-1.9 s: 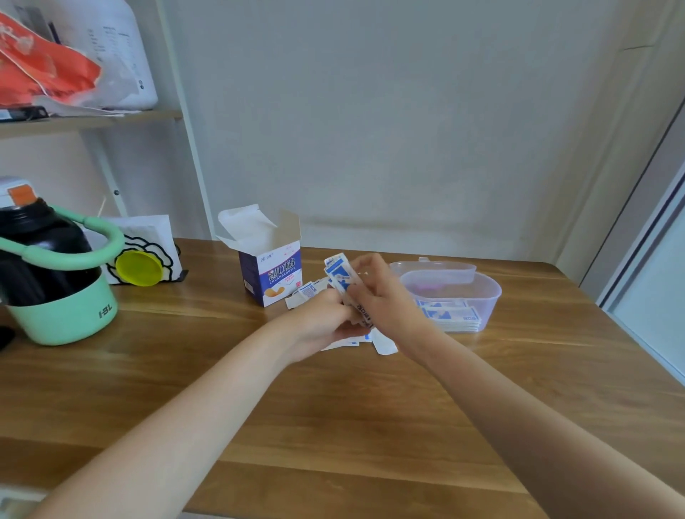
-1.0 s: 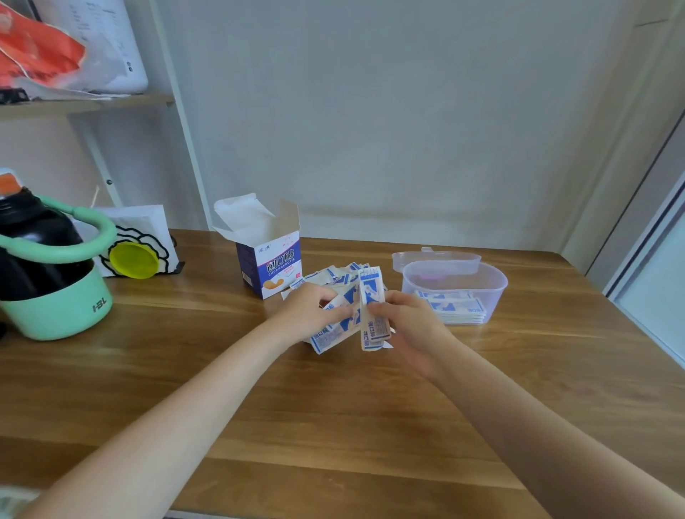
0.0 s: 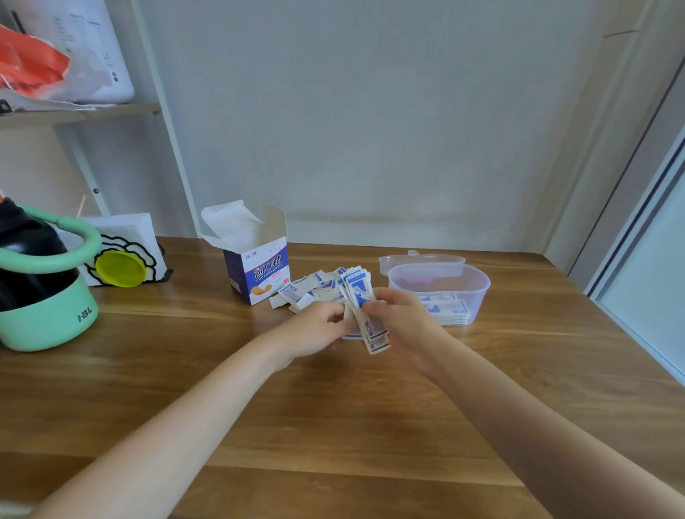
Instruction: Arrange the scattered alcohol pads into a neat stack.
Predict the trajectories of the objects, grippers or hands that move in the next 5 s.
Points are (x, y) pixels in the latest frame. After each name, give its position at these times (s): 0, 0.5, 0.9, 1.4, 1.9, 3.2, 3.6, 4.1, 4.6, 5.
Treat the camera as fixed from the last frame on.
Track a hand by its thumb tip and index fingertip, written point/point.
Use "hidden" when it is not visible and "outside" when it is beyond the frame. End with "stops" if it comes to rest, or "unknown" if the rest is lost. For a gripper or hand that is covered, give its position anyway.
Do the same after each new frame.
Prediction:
stack of blue and white packets: (366, 312) (357, 340) (369, 340) (366, 324) (435, 270) (440, 299) (433, 296) stops
stack of blue and white packets: hidden hidden hidden hidden hidden hidden hidden (320, 322) (334, 305) (350, 314)
left hand: (360, 316)/(360, 329) (352, 332)/(349, 337) (353, 331)/(358, 329) (341, 314)/(352, 303) (415, 261)/(415, 266) (417, 282)/(414, 277) (396, 239)/(390, 254) (326, 336)/(316, 307) (331, 306)/(331, 313) (338, 306)/(343, 310)
right hand: (362, 303)/(348, 300) (378, 338)/(363, 324) (391, 332)/(377, 323) (393, 317)/(378, 308) (464, 257)/(453, 261) (453, 279)/(452, 279) (418, 238)/(421, 249) (325, 330)/(317, 316) (345, 294)/(345, 289) (353, 302)/(357, 304)

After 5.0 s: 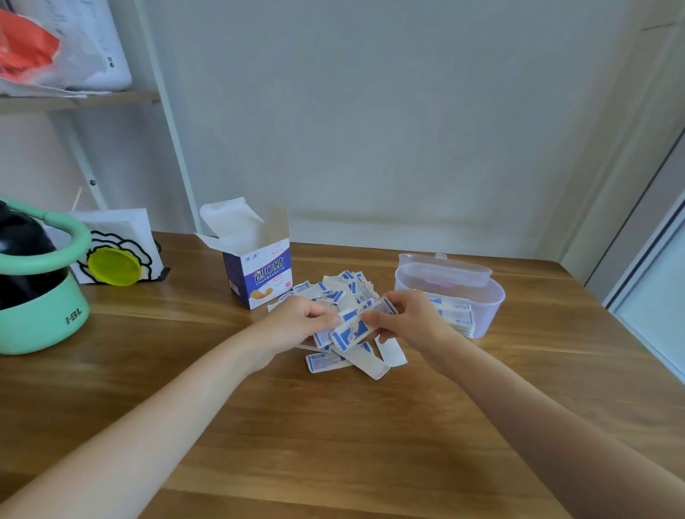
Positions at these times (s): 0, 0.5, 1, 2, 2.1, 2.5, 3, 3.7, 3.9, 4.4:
stack of blue and white packets: (355, 325) (364, 300) (376, 334) (387, 332) (386, 338) (386, 326) (391, 298) (346, 345) (337, 340) (366, 337)
left hand: (342, 316)/(348, 320) (339, 304)/(337, 304) (355, 355)/(363, 343) (346, 350)/(366, 324) (346, 349)/(362, 335) (323, 333)/(319, 345) (327, 313)/(328, 312) (312, 351)/(311, 322) (322, 352)/(324, 321) (344, 348)/(344, 322)
right hand: (359, 312)/(363, 314) (371, 299)/(361, 291) (391, 335)/(383, 325) (393, 331)/(381, 318) (386, 337)/(376, 322) (381, 328)/(370, 315) (384, 297)/(379, 293) (359, 338)/(347, 337) (352, 334)/(341, 332) (373, 326)/(367, 317)

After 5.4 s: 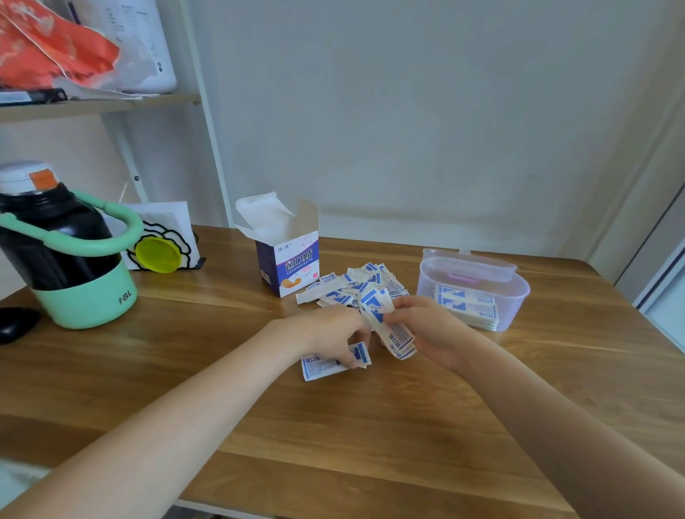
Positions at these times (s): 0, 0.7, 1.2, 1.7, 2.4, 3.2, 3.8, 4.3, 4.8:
stack of blue and white packets: (386, 322) (375, 315) (358, 336) (373, 335) (378, 340) (468, 294) (474, 301) stops
left hand: (362, 362)/(364, 346) (359, 302)/(350, 296) (360, 339)/(354, 333) (356, 329)/(363, 319) (352, 329)/(365, 315) (443, 268)/(441, 271) (468, 273)/(447, 287) (428, 226)/(429, 240) (336, 313)/(349, 300)
right hand: (382, 322)/(375, 318) (377, 309)/(376, 311) (378, 332)/(357, 313) (394, 329)/(374, 311) (396, 332)/(384, 319) (489, 288)/(479, 290) (489, 283)/(488, 287) (462, 241)/(458, 247) (362, 315)/(360, 297)

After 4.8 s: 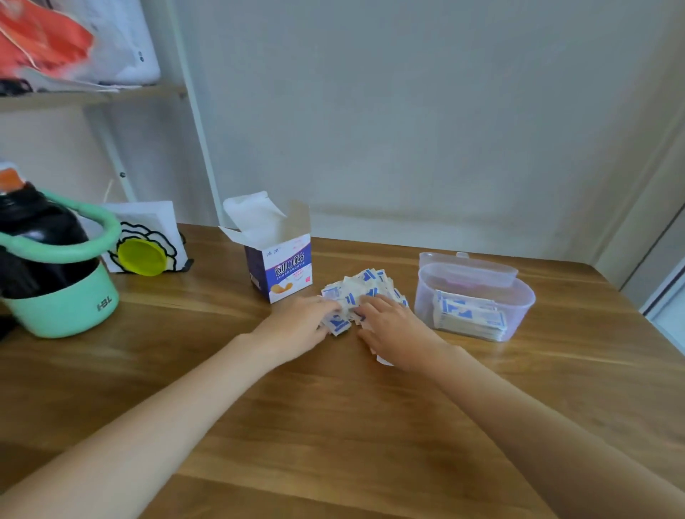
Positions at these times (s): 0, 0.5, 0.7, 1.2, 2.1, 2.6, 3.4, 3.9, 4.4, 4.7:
stack of blue and white packets: hidden (353, 309) (353, 320) (354, 312) (350, 308) (381, 288) (376, 316) (388, 323) (384, 280) (366, 302)
left hand: (328, 322)/(342, 308) (325, 322)/(337, 313) (325, 325)/(339, 314) (344, 319)/(341, 317) (347, 305)/(339, 292) (341, 289)/(341, 287) (353, 352)/(363, 319) (343, 346)/(343, 332) (327, 292)/(325, 288) (359, 290)/(356, 289)
right hand: (355, 324)/(354, 304) (370, 318)/(360, 299) (365, 330)/(360, 317) (362, 289)/(363, 303) (354, 302)/(365, 279) (388, 271)/(383, 276) (389, 314)/(403, 329) (388, 329)/(397, 339) (390, 278)/(380, 278) (372, 290)/(363, 287)

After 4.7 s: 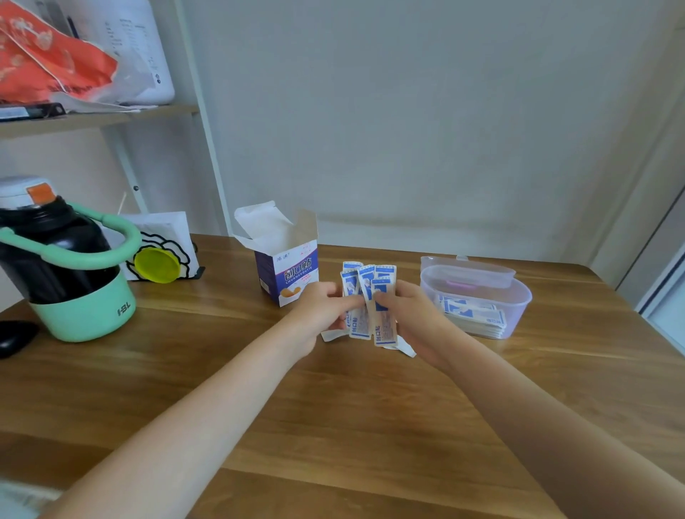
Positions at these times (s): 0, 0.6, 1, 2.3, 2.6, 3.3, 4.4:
stack of blue and white packets: (371, 302) (394, 293) (392, 312) (412, 369) (412, 367) (409, 359) (472, 291)
left hand: (365, 291)/(362, 290) (357, 292)/(353, 291) (383, 302)/(378, 301) (397, 357)/(385, 355) (390, 338)/(390, 347) (381, 341)/(392, 329) (444, 274)/(445, 271)
right hand: (377, 291)/(368, 288) (393, 285)/(385, 281) (391, 304)/(383, 299) (427, 369)/(425, 347) (425, 354)/(424, 353) (429, 350)/(416, 344) (497, 288)/(498, 292)

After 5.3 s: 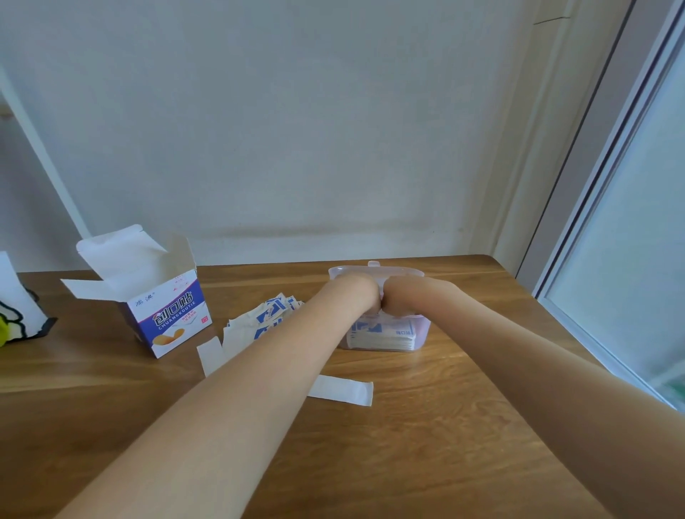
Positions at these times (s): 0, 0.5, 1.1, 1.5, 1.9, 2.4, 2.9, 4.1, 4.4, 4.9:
stack of blue and white packets: hidden hidden (251, 352) (221, 350) (206, 332) (239, 332) (255, 336) (292, 347) (311, 378) (318, 371)
left hand: (366, 302)/(363, 290) (287, 331)/(287, 333) (264, 372)/(265, 339) (228, 362)/(231, 335) (189, 345)/(193, 326) (245, 355)/(244, 347) (247, 347)/(254, 339) (277, 324)/(291, 341) (296, 376)/(295, 370) (287, 365)/(299, 350)
right hand: (382, 301)/(385, 303) (319, 390)/(327, 378) (280, 351)/(294, 353) (276, 366)/(291, 327) (288, 350)/(283, 316) (272, 324)/(273, 318) (276, 306)/(272, 316) (307, 332)/(310, 340) (328, 368)/(332, 362) (340, 364)/(328, 353)

